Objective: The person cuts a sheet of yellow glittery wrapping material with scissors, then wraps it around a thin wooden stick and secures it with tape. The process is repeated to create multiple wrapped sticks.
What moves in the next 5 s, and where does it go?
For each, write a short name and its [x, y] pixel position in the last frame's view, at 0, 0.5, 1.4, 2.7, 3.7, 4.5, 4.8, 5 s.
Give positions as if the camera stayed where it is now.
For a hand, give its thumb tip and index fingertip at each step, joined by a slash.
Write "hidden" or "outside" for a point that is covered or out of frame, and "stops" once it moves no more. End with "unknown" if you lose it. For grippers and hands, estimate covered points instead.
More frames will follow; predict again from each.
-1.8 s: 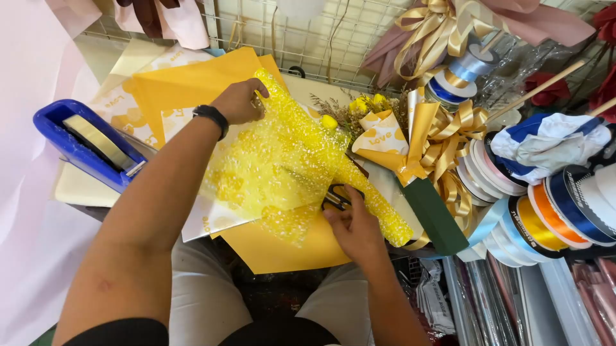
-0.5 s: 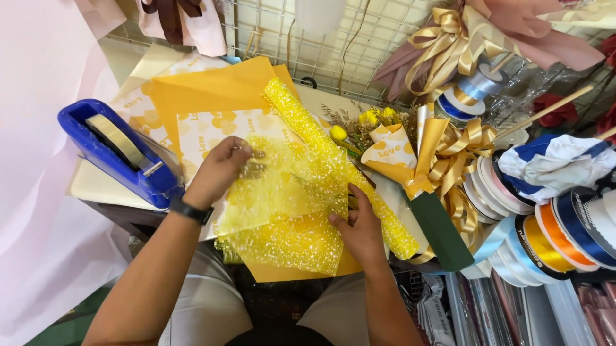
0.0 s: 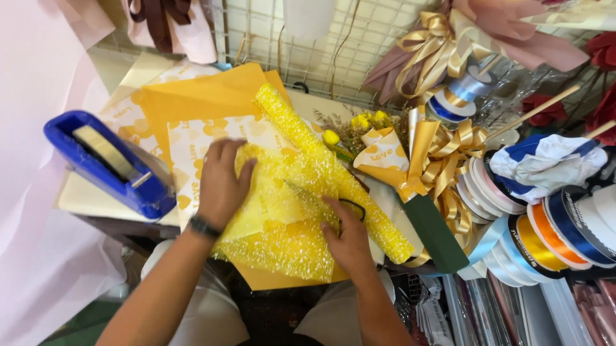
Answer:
yellow glitter mesh sheet: [277, 213] [267, 190] [249, 197] [246, 190] [290, 202] [268, 207] stops
left hand: [251, 160]/[243, 140] [255, 246]/[246, 256] [262, 241]/[235, 270] [238, 246]/[224, 252] [257, 262]/[293, 219] [262, 237]/[264, 214] [271, 201]/[266, 160] [233, 216]/[242, 185]
right hand: [324, 222]/[326, 193] [291, 221]/[304, 181] [330, 222]/[332, 209] [236, 247]/[225, 211] [373, 227]/[368, 242] [313, 226]/[301, 202] [289, 240]/[274, 219] [274, 254]/[253, 240]

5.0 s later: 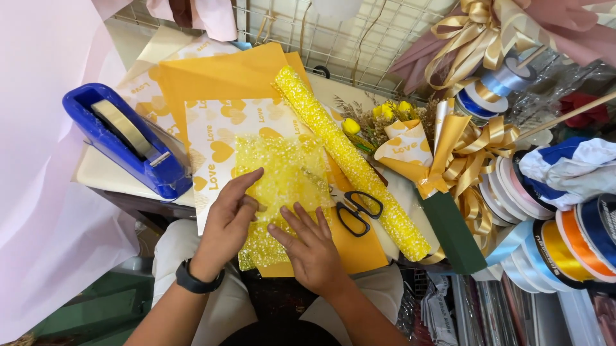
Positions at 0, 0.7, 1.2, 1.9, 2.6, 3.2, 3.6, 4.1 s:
black-handled scissors: [345, 203] [345, 203] [345, 203] [345, 203] [345, 203] [345, 203] [344, 199] [348, 235]
yellow glitter mesh sheet: [282, 197] [285, 198] [277, 200] [270, 195] [271, 166] [272, 172] [271, 170] [246, 137]
left hand: [250, 203]/[261, 172] [278, 189]/[274, 173] [248, 188]/[227, 172] [249, 193]/[245, 153] [271, 153]/[280, 142] [265, 166]/[276, 145] [255, 166]/[257, 152] [233, 131]/[256, 116]
right hand: [289, 244]/[270, 228] [283, 244]/[265, 226] [301, 233]/[299, 205] [296, 219]/[296, 200] [303, 217]/[302, 194] [287, 221]/[271, 202] [348, 213]/[349, 199] [342, 262]/[346, 242]

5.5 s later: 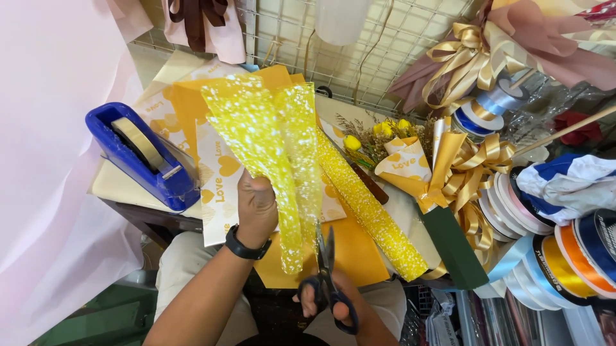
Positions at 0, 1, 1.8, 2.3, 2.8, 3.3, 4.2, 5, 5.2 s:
black-handled scissors: [325, 274] [340, 272] [348, 257] [347, 263] [361, 249] [370, 244] [334, 287] [337, 273] [337, 269]
yellow glitter mesh sheet: [274, 159] [306, 185] [315, 191] [317, 196] [322, 204] [330, 208] [273, 127] [297, 143] [319, 157]
left hand: [263, 178]/[262, 197] [288, 207]/[273, 216] [294, 202]/[308, 184] [297, 210]/[305, 183] [301, 217]/[313, 196] [304, 224]/[316, 206] [250, 129]/[250, 112] [285, 162]/[280, 137] [300, 178]/[295, 143]
right hand: [343, 307]/[309, 300] [360, 304]/[308, 298] [368, 290]/[304, 282] [361, 300]/[301, 281] [379, 283]/[314, 279] [389, 273]/[338, 282] [344, 309]/[320, 305] [341, 298]/[322, 296] [342, 296]/[310, 281]

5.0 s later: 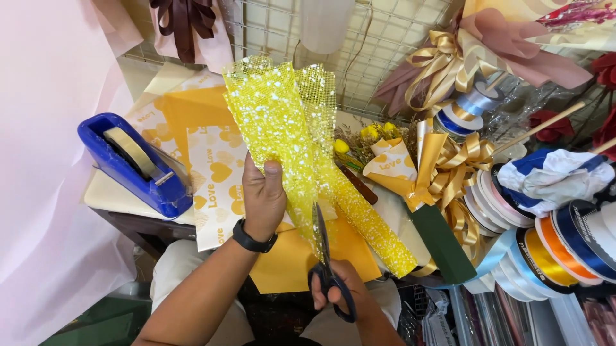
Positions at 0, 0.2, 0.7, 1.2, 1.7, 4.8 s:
black-handled scissors: [325, 264] [324, 259] [332, 252] [352, 237] [370, 219] [322, 213]
yellow glitter mesh sheet: [284, 144] [305, 157] [323, 179] [326, 201] [323, 206] [275, 190]
left hand: [272, 163]/[268, 140] [287, 177]/[282, 145] [301, 191]/[304, 162] [309, 207]/[308, 179] [303, 205]/[305, 203] [249, 251]/[286, 223]
right hand: [332, 291]/[314, 292] [332, 288]/[302, 278] [336, 281]/[319, 280] [356, 275]/[325, 265] [376, 250]/[338, 246] unknown

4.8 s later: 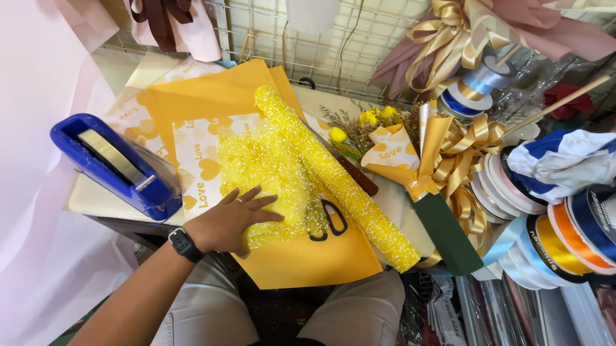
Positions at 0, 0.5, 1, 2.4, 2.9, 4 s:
roll of yellow glitter mesh: [334, 177] [334, 177] [334, 177] [331, 166] [323, 171] [323, 171]
yellow glitter mesh sheet: [267, 187] [271, 171] [268, 171] [266, 172] [258, 199] [249, 195]
thin wooden sticks: hidden hidden [468, 345] [361, 173] [363, 188] [363, 188]
left hand: [243, 254]/[281, 221] [272, 199]/[276, 198] [264, 186]/[245, 202] [261, 202]/[263, 208] [243, 228]/[250, 222] [251, 221]/[244, 179]

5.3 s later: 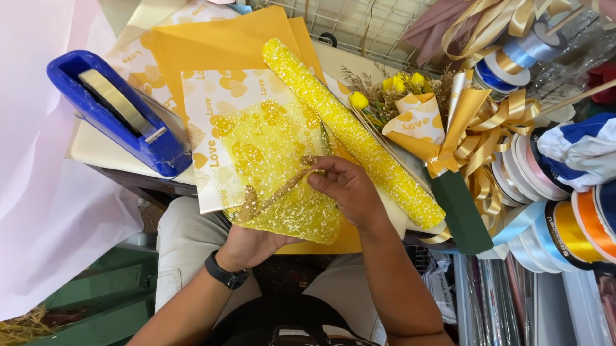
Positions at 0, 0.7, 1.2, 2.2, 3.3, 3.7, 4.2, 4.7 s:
small yellow glitter mesh piece: [287, 204] [287, 203] [299, 228] [285, 202] [292, 203] [309, 229] stops
left hand: [250, 186]/[301, 187] [192, 159]/[219, 151] [276, 241]/[284, 224] [285, 248]/[284, 240] [299, 227]/[303, 227] [312, 251]/[310, 271] [317, 259]/[308, 248] [314, 260]/[310, 272]
right hand: [309, 179]/[312, 168] [327, 176]/[333, 167] [343, 228]/[337, 226] [312, 195]/[325, 199] [337, 231]/[336, 237] [321, 251]/[324, 255] [322, 254]/[325, 254] [321, 255]/[326, 276]

